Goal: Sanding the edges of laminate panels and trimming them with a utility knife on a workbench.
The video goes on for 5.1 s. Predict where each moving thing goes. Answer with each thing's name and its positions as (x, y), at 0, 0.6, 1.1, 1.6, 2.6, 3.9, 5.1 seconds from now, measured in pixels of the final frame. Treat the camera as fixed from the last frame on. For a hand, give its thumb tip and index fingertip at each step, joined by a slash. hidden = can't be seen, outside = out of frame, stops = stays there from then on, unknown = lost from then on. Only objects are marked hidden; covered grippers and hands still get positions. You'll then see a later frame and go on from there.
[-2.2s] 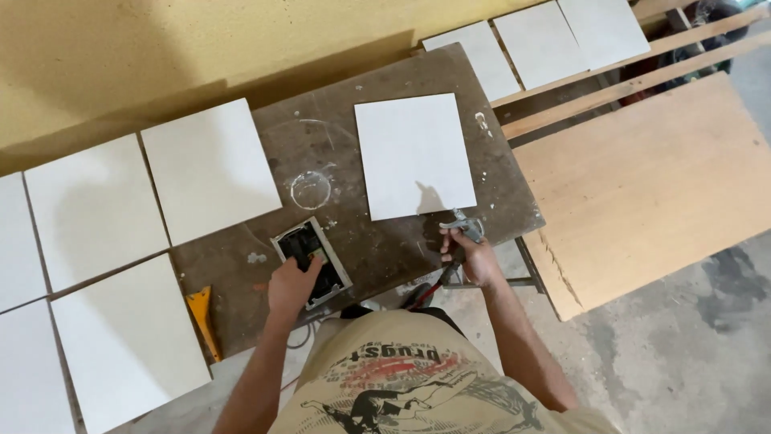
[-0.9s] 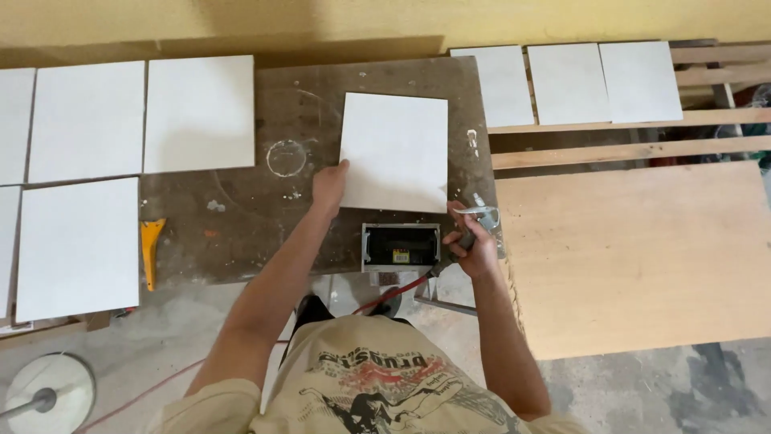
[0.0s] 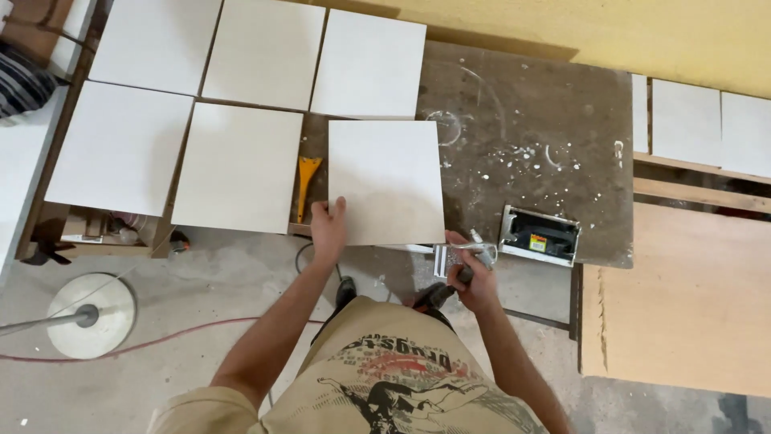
grey air blow gun with red hose: (473, 258) (447, 266) (458, 253) (449, 211) (456, 253) (438, 180) (438, 180)
white laminate panel: (385, 182) (372, 184) (375, 187) (367, 184) (333, 175) stops
white laminate panel: (640, 115) (640, 115) (640, 115) (640, 115) (640, 115) (640, 115) (768, 101)
yellow plastic scraper: (306, 182) (306, 182) (306, 182) (320, 185) (387, 209) (475, 166) (493, 150)
left hand: (342, 198)/(332, 207) (332, 201)/(316, 197) (313, 189)/(296, 190) (316, 201)/(309, 193) (375, 224)/(373, 218) (466, 185)/(455, 174) (478, 172)/(476, 157)
right hand: (464, 252)/(453, 233) (440, 257)/(431, 245) (453, 241)/(446, 233) (441, 197)/(422, 192) (460, 238)/(441, 253) (629, 152)/(625, 153) outside/(759, 161)

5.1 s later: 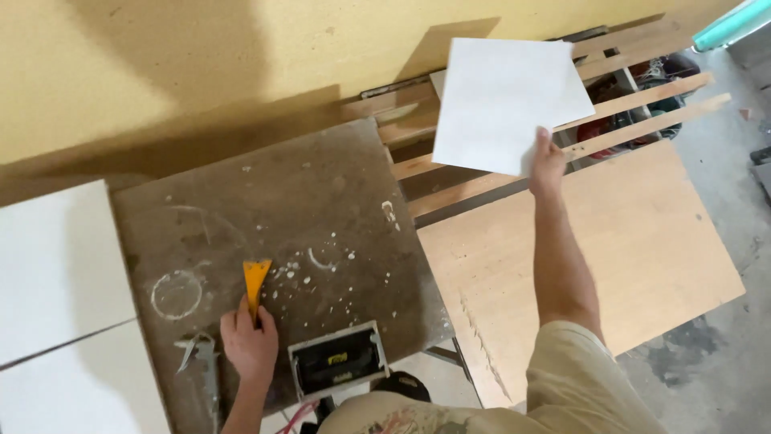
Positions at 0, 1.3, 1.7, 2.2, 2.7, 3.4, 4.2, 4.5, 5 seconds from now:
black hand sanding block: (337, 360) (337, 360) (337, 351) (219, 390) (267, 415) (408, 420) (388, 358) (386, 315) (366, 338)
white laminate panel: (500, 106) (436, 388) (452, 374) (356, 319) (354, 307) stops
yellow plastic scraper: (254, 286) (35, 375) stops
left hand: (257, 310)/(244, 298) (168, 373)/(136, 353) (328, 358)/(323, 336) (206, 396)/(191, 378) (247, 424)/(268, 408) (346, 389)/(343, 350) (332, 307)/(321, 269) (327, 296)/(317, 265) (322, 291)/(318, 264)
right hand: (542, 129)/(534, 155) outside outside/(487, 427) (405, 354)/(409, 352) (416, 384)/(411, 387) (419, 430)/(415, 425) (387, 353)/(409, 332) (390, 310)/(409, 289) (367, 338)/(385, 315)

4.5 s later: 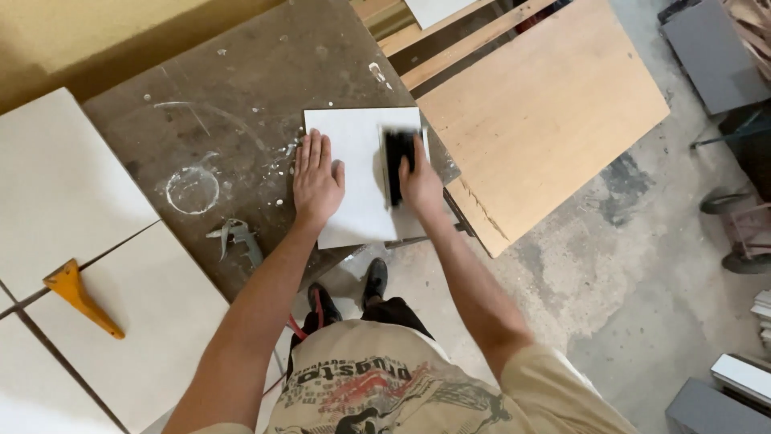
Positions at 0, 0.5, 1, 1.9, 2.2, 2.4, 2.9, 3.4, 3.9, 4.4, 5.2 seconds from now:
black hand sanding block: (401, 166) (389, 187) (365, 214) (373, 211) (385, 131) (395, 222) (414, 214) (405, 218) (383, 228) (407, 229) (358, 129)
right hand: (404, 160)/(416, 137) (391, 187)/(403, 162) (361, 216)/(372, 187) (375, 212)/(385, 185) (386, 122)/(398, 99) (397, 221)/(408, 194) (412, 215)/(424, 189) (405, 220)/(414, 193) (385, 236)/(371, 213) (405, 238)/(387, 221) (358, 126)/(354, 99)

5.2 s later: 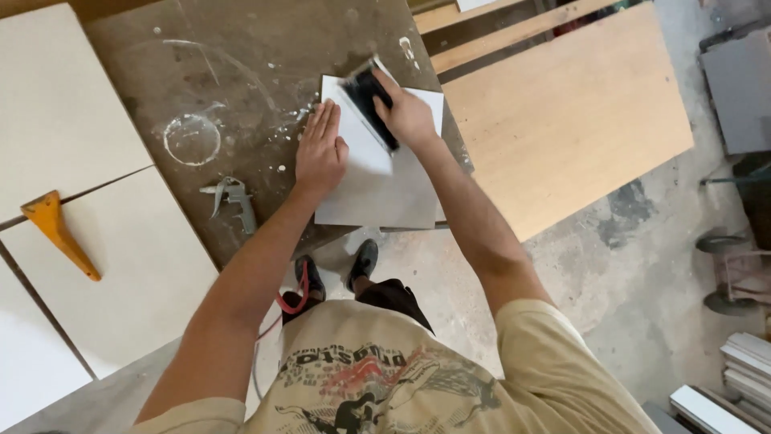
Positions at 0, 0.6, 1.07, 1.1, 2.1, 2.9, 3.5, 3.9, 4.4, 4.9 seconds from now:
black hand sanding block: (373, 105) (391, 99) (387, 121) (378, 98) (389, 141) (420, 168) (431, 133) (415, 172) (439, 217) (497, 280)
left hand: (340, 136)/(339, 106) (338, 136)/(336, 105) (339, 137)/(337, 105) (339, 137)/(337, 105) (337, 138)/(337, 105) (338, 137)/(337, 106) (338, 137)/(339, 105) (335, 137)/(332, 105) (337, 135)/(335, 104) (408, 230)/(402, 230)
right hand: (374, 101)/(374, 72) (396, 95)/(395, 63) (391, 111)/(394, 83) (380, 91)/(383, 64) (394, 140)/(400, 111) (422, 167)/(435, 142) (430, 124)/(447, 101) (415, 168)/(429, 143) (439, 215)/(454, 192) (510, 279)/(505, 285)

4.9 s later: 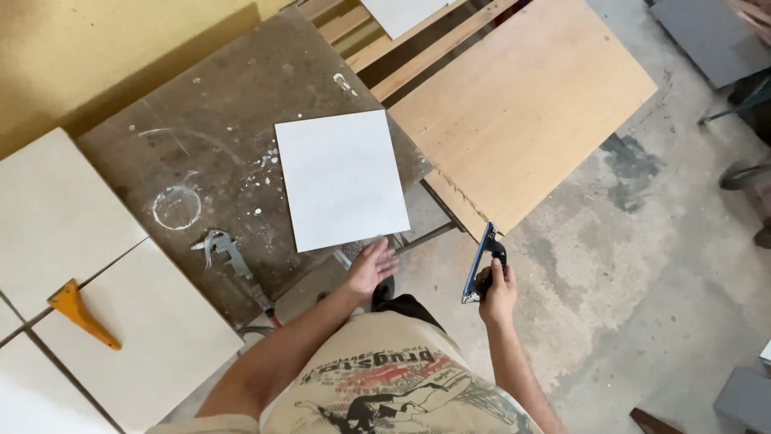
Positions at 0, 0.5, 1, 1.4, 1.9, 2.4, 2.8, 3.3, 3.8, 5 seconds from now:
black hand sanding block: (484, 264) (476, 264) (477, 270) (480, 288) (381, 220) (372, 221) (364, 211) (354, 231) (344, 203) (384, 218)
white laminate panel: (341, 181) (343, 152) (333, 160) (337, 184) stops
left hand: (385, 238)/(384, 241) (353, 235)/(348, 225) (282, 126)/(269, 127) (312, 132)/(294, 134) (326, 196)/(297, 168) (316, 195)/(299, 170) (311, 195)/(300, 171) (307, 193)/(299, 168) stops
right hand: (497, 260)/(493, 267) (509, 280)/(492, 280) (493, 275)/(480, 278) (501, 282)/(482, 279) (379, 219)/(390, 197) (371, 223)/(380, 199) (357, 213)/(369, 190) (351, 231)/(361, 208) (340, 200)/(349, 178) (375, 217)/(388, 196)

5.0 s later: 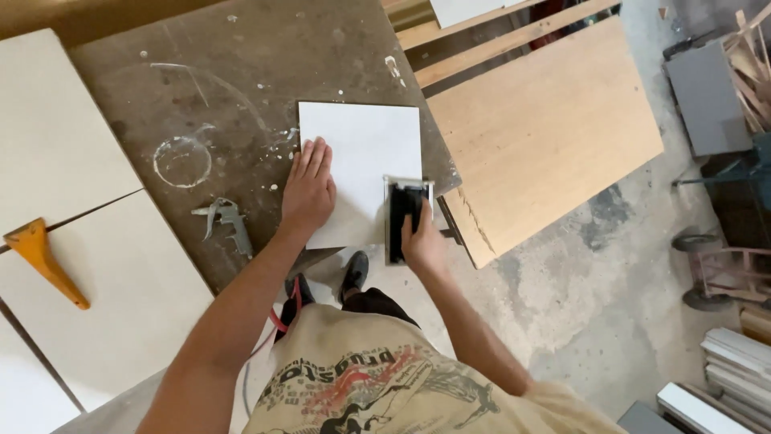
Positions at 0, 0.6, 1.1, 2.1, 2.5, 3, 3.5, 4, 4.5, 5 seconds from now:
black hand sanding block: (408, 221) (398, 144) (395, 121) (348, 238) (345, 238) (388, 213) (399, 146) (411, 128) (414, 172) (367, 246)
left hand: (329, 177)/(331, 148) (328, 174)/(329, 145) (329, 174)/(328, 146) (323, 152)/(318, 127) (325, 156)/(321, 133) (328, 165)/(324, 139) (327, 174)/(308, 138) (324, 170)/(312, 141) (325, 167)/(313, 142) (324, 157)/(318, 154)
right hand: (401, 218)/(417, 199) (395, 136)/(410, 121) (397, 112)/(410, 96) (346, 245)/(330, 224) (347, 244)/(330, 222) (389, 217)/(385, 191) (404, 140)/(409, 119) (417, 119)/(425, 105) (417, 167)/(429, 150) (368, 254)/(371, 228)

